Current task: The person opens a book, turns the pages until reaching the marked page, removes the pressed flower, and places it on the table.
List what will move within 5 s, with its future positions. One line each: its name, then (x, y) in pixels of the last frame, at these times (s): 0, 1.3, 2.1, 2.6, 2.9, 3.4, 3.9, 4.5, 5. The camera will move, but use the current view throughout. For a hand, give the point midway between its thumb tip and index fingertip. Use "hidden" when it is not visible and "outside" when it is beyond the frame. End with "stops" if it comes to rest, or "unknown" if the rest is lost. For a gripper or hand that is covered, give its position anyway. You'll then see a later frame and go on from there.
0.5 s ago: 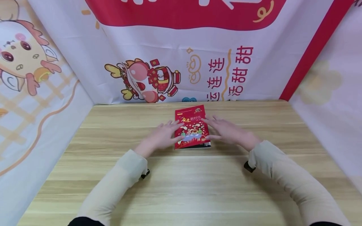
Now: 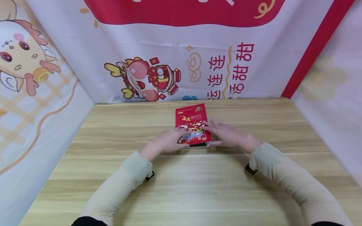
left hand: (188, 139) (188, 143) (192, 143) (192, 141) (192, 142) (190, 143) (192, 142) (191, 135) (185, 119)

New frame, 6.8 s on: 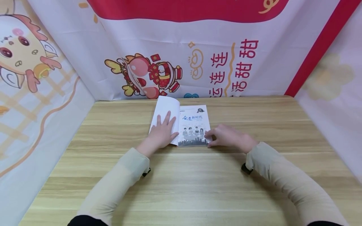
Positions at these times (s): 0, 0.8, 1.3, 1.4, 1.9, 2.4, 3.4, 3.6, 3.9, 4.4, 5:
right hand: (203, 143) (203, 142) (204, 140) (204, 139) (203, 138) (205, 138) (203, 138) (203, 135) (201, 129) (195, 123) (197, 115)

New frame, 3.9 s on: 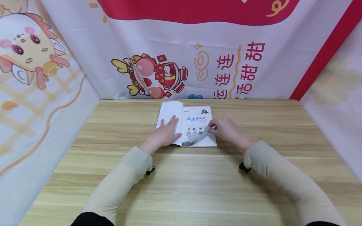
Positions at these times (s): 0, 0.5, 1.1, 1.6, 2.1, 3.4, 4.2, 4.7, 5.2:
left hand: (178, 125) (178, 125) (178, 125) (178, 120) (178, 117) (177, 123) (177, 124) stops
right hand: (205, 130) (199, 124) (202, 116) (189, 123) (183, 126) (190, 134) (201, 141) stops

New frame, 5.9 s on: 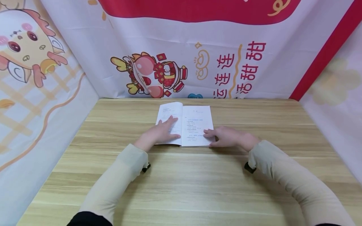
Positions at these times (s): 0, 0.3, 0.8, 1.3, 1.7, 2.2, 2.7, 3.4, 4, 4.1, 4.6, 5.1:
right hand: (203, 140) (203, 140) (205, 139) (204, 136) (201, 130) (201, 115) (189, 124) (178, 129) (179, 131) (183, 133) (199, 141) (201, 141)

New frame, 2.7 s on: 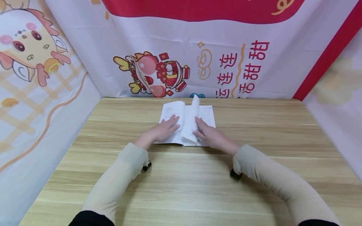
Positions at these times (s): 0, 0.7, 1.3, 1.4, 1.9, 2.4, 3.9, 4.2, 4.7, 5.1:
right hand: (192, 123) (180, 128) (182, 130) (185, 133) (201, 141) (204, 141) (205, 115) (195, 121) (184, 130) (182, 133)

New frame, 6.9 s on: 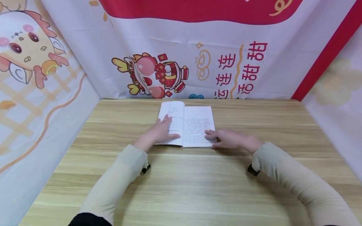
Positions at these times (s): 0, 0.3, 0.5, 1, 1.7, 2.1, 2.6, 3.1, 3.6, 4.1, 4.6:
right hand: (205, 141) (207, 140) (207, 139) (202, 130) (205, 121) (190, 126) (181, 138) (181, 140) (195, 138) (202, 141) (204, 141)

